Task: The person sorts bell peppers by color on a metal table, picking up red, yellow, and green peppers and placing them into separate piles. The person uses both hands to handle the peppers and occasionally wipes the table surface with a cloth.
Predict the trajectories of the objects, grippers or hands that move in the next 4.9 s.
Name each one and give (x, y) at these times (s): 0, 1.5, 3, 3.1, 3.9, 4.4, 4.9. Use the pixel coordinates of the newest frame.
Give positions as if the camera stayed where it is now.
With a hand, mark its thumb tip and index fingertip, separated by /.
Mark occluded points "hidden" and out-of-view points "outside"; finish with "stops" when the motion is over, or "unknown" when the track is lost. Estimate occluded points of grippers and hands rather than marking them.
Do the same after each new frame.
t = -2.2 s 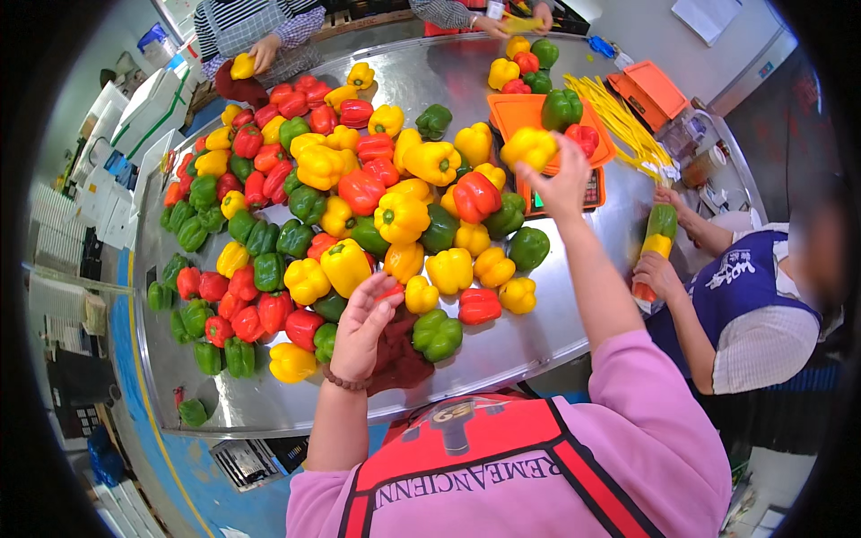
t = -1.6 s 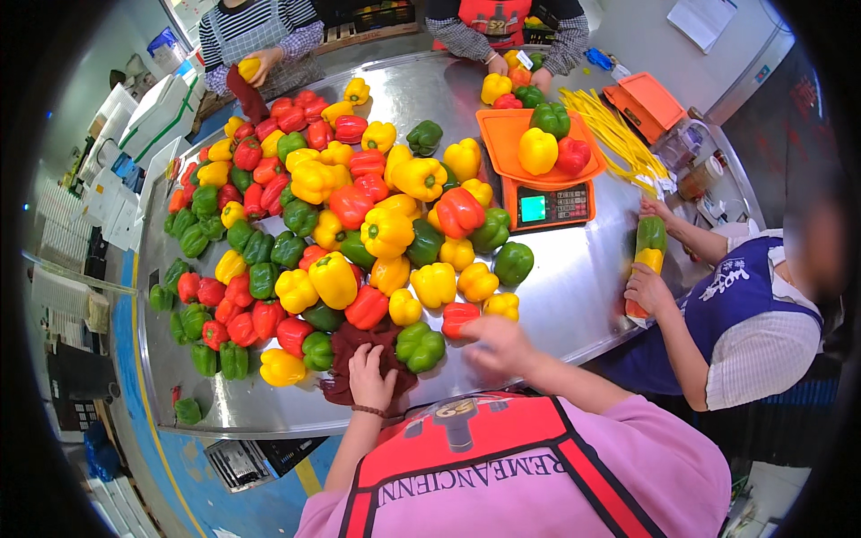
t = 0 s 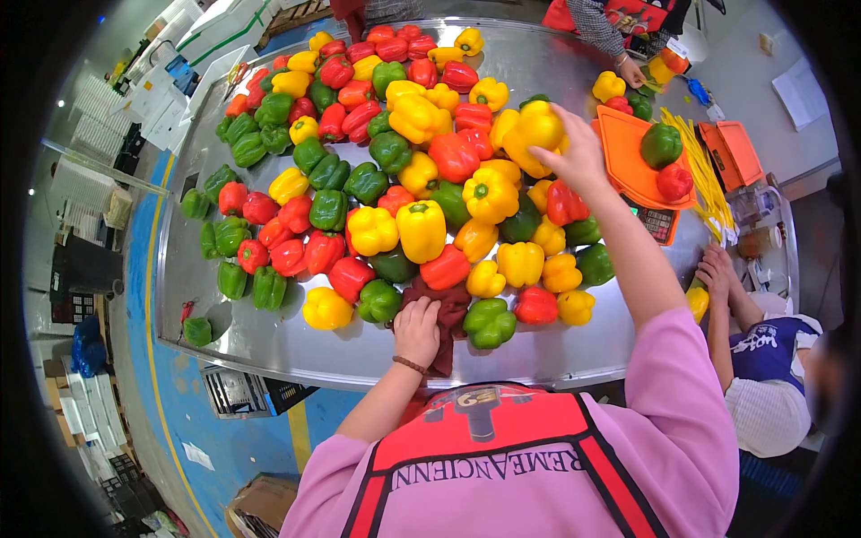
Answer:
yellow bell pepper: (538, 132) (491, 118) stops
yellow bell pepper: (416, 118) (415, 223) (642, 158) stops
left hand: (432, 322)/(437, 303) (412, 325)/(411, 312) (438, 330)/(430, 323) (439, 333)/(430, 325) (444, 335)/(435, 325) (429, 352)/(430, 322) (432, 309)/(436, 286)
right hand: (541, 149)/(558, 109) (428, 262)/(431, 191) (424, 185)/(426, 168) (418, 181)/(423, 163) (418, 187)/(422, 142) (426, 188)/(427, 161) (675, 181)/(684, 170)

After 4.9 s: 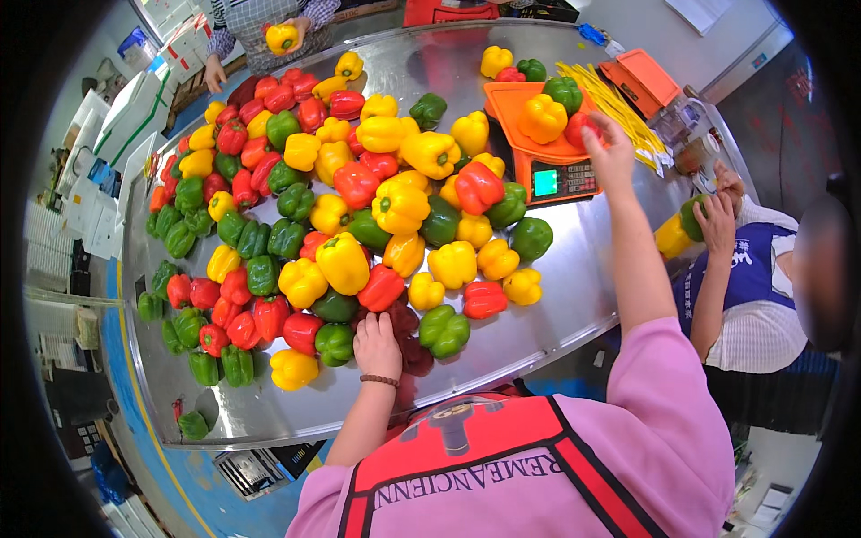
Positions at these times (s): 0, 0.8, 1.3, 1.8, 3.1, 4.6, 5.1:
green bell pepper: (562, 94) (568, 88) (604, 117) (378, 179) (329, 212) stops
green bell pepper: hidden hidden (185, 231) (167, 240) (428, 285) (563, 94) (560, 84)
left hand: (388, 336)/(383, 314) (223, 326)/(204, 313) (191, 253)/(171, 230) (182, 249)/(158, 245) (397, 288)/(405, 252) (365, 296)/(376, 307) (369, 300)/(356, 272)
right hand: (579, 131)/(586, 116) (563, 90)/(578, 74) (641, 122)/(642, 105) (405, 212)/(412, 140) (450, 322)/(423, 239) (573, 48)/(570, 48) (552, 94)/(563, 74)

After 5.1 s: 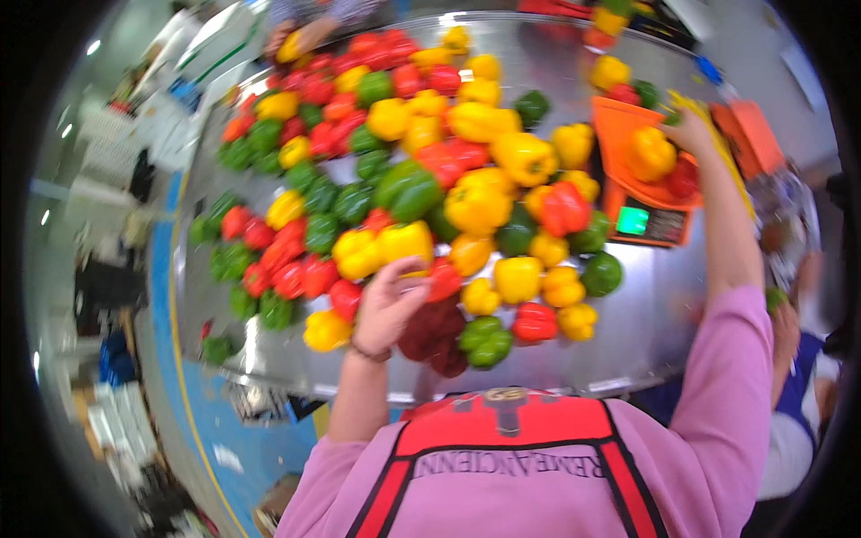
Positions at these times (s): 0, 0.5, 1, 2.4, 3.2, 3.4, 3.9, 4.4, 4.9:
green bell pepper: (673, 118) (673, 226) (638, 277) stops
green bell pepper: (276, 311) (276, 311) (272, 300) (548, 266) (678, 141) stops
dark red cloth: (435, 336) (435, 336) (435, 336) (435, 336) (435, 336) (435, 336) (425, 324) (430, 389) (447, 378)
left hand: (423, 292)/(419, 261) (427, 341)/(421, 335) (288, 286)/(262, 278) (439, 309)/(436, 290) (427, 339)/(420, 317) (432, 344)/(426, 322) (428, 359)/(422, 340) (400, 357)/(425, 326) (460, 332)/(454, 319)
right hand: (663, 127)/(677, 108) (676, 235)/(700, 200) (663, 261)/(669, 244) (540, 306)/(583, 233) (683, 136)/(699, 126) (585, 273)/(590, 245) (447, 362)/(441, 348) (426, 404)/(416, 388) (467, 346)/(451, 330)

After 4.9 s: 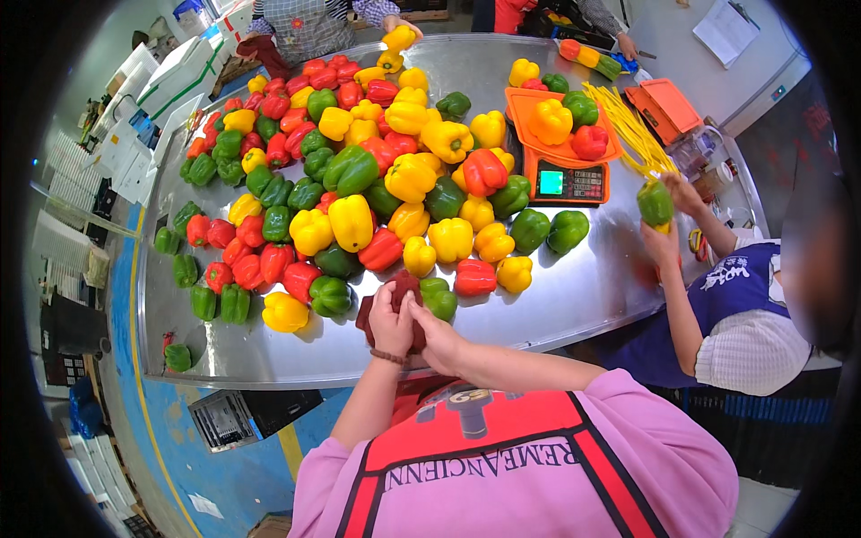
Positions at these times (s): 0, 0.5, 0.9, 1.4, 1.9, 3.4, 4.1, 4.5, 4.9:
green bell pepper: (351, 171) (351, 171) (351, 171) (351, 171) (351, 171) (519, 95) (570, 109) stops
dark red cloth: (396, 312) (384, 305) stops
red bell pepper: (381, 249) (381, 249) (387, 249) (404, 251) (429, 269) (380, 298) (365, 288) (523, 121) (539, 114)
long yellow bell pepper: (351, 222) (351, 222) (351, 222) (359, 236) (385, 257) stops
left hand: (407, 296)/(401, 284) (412, 312)/(405, 293) (392, 263)/(385, 233) (397, 261)/(387, 233) (401, 259)/(419, 251) (358, 303)/(381, 285) (336, 298)/(376, 277) (403, 322)/(396, 296) (405, 326)/(405, 301)
right hand: (413, 299)/(398, 294) (478, 293)/(471, 260) (478, 296)/(473, 259) (486, 284)/(490, 280) (433, 303)/(438, 239) (512, 105)/(542, 87) (379, 319)/(360, 255) (513, 145)/(537, 103) (496, 139)/(507, 104)

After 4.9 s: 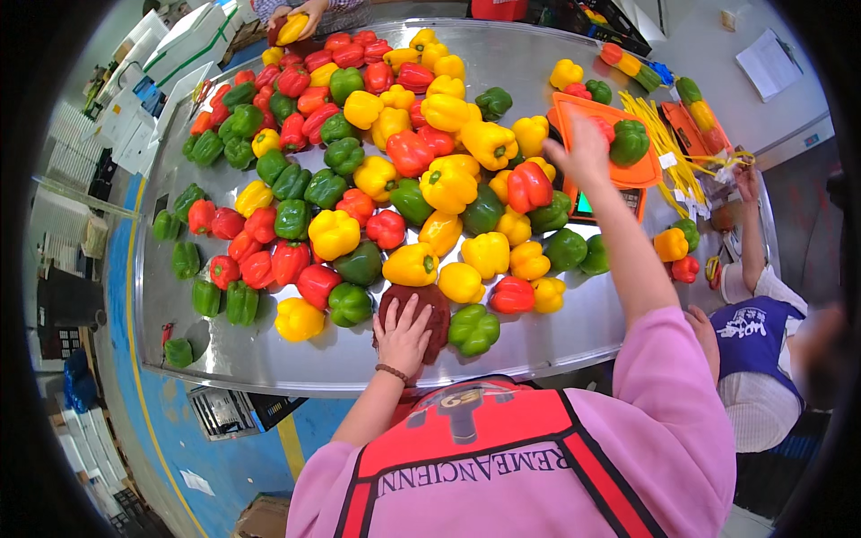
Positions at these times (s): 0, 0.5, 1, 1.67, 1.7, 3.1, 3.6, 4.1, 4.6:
dark red cloth: (414, 320) (412, 311) (435, 325) (426, 322) (427, 322) (387, 322) (395, 321) (404, 330) (404, 330)
yellow bell pepper: (448, 184) (445, 197) (508, 250) (620, 153) stops
red bell pepper: (529, 187) (529, 187) (529, 187) (529, 187) (529, 187) (529, 187) (529, 187) (512, 194) (453, 217)
left hand: (426, 335)/(428, 310) (380, 302)/(388, 290) (424, 313)/(416, 285) (434, 313)/(429, 296) (431, 311)/(425, 296) (402, 334)/(387, 308) (433, 333)/(419, 298) (377, 328)/(366, 309) (348, 251)/(313, 215)
right hand: (543, 148)/(559, 113) (440, 232)/(456, 173) (507, 283)/(528, 221) (611, 158)/(626, 130) (609, 159)/(627, 133) (484, 304)/(480, 279) (576, 209)/(586, 185) (503, 217)/(527, 173) (460, 245)/(475, 200)

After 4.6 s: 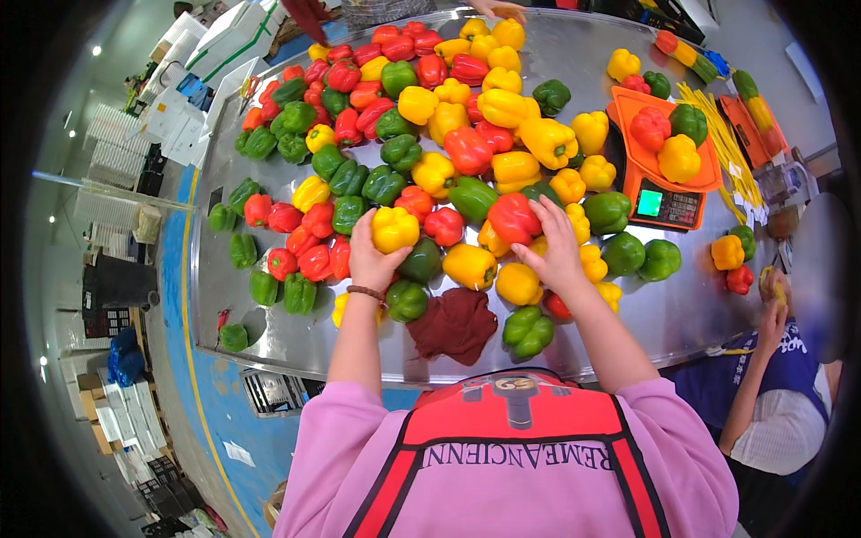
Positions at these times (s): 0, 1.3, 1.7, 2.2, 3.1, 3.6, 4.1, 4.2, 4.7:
yellow bell pepper: (679, 159) (679, 159) (679, 159) (696, 162) (718, 166) (705, 169) (511, 188) (528, 191) (644, 315)
yellow bell pepper: (394, 230) (681, 156) (782, 157) (721, 151) (688, 160) stops
yellow bell pepper: (344, 311) (344, 311) (344, 311) (344, 311) (344, 311) (344, 311) (343, 271) (366, 263) (537, 248)
left hand: (408, 247)/(372, 211) (497, 265)/(486, 224) unknown
right hand: (520, 247)/(536, 202) (674, 167)/(701, 145) (763, 167)/(803, 175) (708, 161)/(742, 154) (711, 168)/(727, 162) (714, 187)/(725, 175) (537, 200)/(532, 168) (550, 204)/(544, 172) (637, 338)/(654, 314)

